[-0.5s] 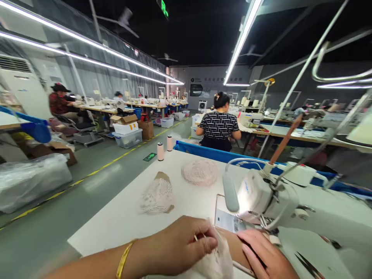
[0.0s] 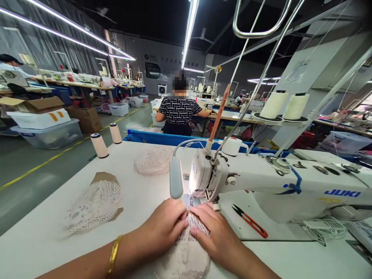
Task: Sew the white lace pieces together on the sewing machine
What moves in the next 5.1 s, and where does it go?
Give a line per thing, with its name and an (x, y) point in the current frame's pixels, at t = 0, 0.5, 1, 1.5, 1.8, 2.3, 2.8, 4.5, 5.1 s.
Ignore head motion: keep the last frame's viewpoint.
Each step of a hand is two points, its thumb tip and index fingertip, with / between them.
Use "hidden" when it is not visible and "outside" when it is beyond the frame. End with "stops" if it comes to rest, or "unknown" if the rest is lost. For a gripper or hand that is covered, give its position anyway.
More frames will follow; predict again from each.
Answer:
white lace piece: (186, 250) (189, 243) (195, 245) (193, 243) (193, 244) (195, 238) (193, 234) (192, 208) (191, 212)
left hand: (187, 221)/(181, 224) (190, 220)/(182, 231) (194, 225)/(200, 234) (195, 222)/(193, 228) (190, 215)/(185, 225) (186, 218)/(192, 226) (186, 218)/(193, 219) unknown
right hand: (194, 227)/(188, 213) (199, 225)/(194, 221) (196, 224)/(195, 225) (198, 221)/(199, 227) (198, 216)/(197, 223) (200, 215)/(195, 216) (203, 215)/(194, 219) (206, 209)/(200, 213) (206, 208)/(202, 214)

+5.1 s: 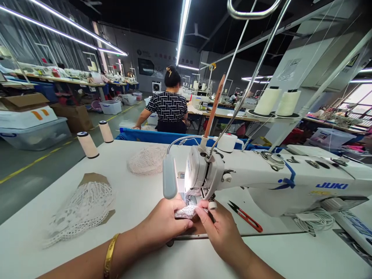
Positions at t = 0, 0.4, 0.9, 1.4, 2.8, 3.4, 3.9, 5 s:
white lace piece: (186, 212) (188, 215) (187, 207) (188, 204) (188, 204) (188, 204) (186, 199) (181, 227)
left hand: (189, 223)/(184, 224) (185, 233)/(189, 242) (184, 220)/(185, 232) (188, 202)/(183, 216) unknown
right hand: (201, 206)/(197, 213) (194, 232)/(197, 241) (197, 216)/(196, 228) (196, 208)/(189, 208) (203, 223)/(191, 222) (205, 220)/(190, 219) (204, 211)/(189, 206) (204, 220)/(191, 221)

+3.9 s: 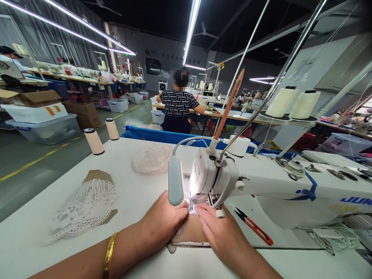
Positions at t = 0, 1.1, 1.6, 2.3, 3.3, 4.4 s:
white lace piece: (191, 203) (184, 232) (192, 234) (190, 226) (192, 211) (187, 206)
left hand: (186, 211)/(191, 218) (184, 215)/(184, 221) (187, 226)/(192, 233) (182, 222)/(188, 228) (180, 235)/(186, 241) (180, 210)/(175, 213)
right hand: (209, 217)/(194, 210) (209, 226)/(195, 227) (203, 233)/(191, 235) (206, 228)/(191, 228) (206, 233)/(192, 234) (207, 222)/(190, 216)

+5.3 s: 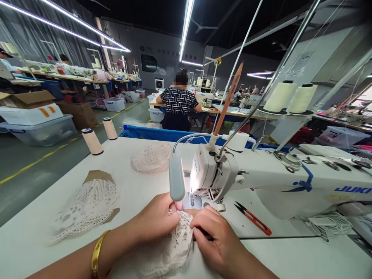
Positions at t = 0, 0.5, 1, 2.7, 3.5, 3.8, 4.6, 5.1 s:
white lace piece: (173, 244) (180, 242) (184, 242) (182, 230) (186, 222) (188, 209) (190, 207) (189, 203)
left hand: (176, 219)/(177, 214) (190, 220)/(185, 232) (196, 223)/(201, 223) (192, 209)/(194, 216) (186, 241)/(186, 227) (183, 223)/(187, 228) (183, 222)/(190, 230) (185, 219)/(193, 225)
right hand: (197, 229)/(192, 236) (198, 220)/(193, 216) (199, 219)/(197, 226) (205, 213)/(196, 215) (202, 217)/(193, 212) (199, 213)/(195, 222) (201, 220)/(198, 232) (204, 216)/(194, 219)

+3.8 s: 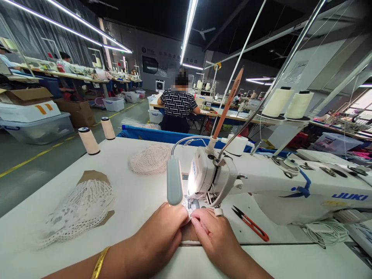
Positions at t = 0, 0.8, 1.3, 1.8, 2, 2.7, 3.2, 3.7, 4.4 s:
white lace piece: (185, 213) (187, 211) (186, 207) (186, 205) (186, 206) (185, 197) (176, 240) (196, 229) (196, 223)
left hand: (180, 228)/(184, 233) (180, 227)/(187, 236) (182, 223)/(190, 230) (182, 226)/(190, 233) (181, 225)/(189, 232) (184, 214)/(188, 217) (177, 207)/(173, 219) (187, 244)/(189, 243) (188, 233)/(190, 243)
right hand: (197, 217)/(192, 227) (199, 225)/(194, 237) (202, 221)/(191, 223) (204, 224)/(197, 233) (205, 224)/(198, 235) (204, 216)/(192, 215) (186, 244)/(180, 227) (208, 219)/(203, 223) (208, 225)/(201, 233)

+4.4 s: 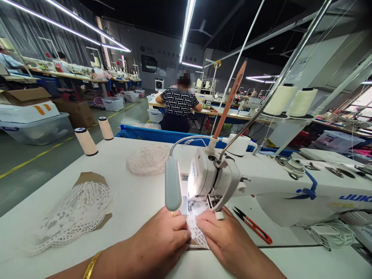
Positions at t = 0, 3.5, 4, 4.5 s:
white lace piece: (196, 225) (145, 164) stops
white lace piece: (76, 212) (65, 232) (148, 268) (177, 278)
left hand: (188, 237)/(190, 247) (105, 210)/(95, 216) (137, 278)/(134, 268) outside/(171, 258)

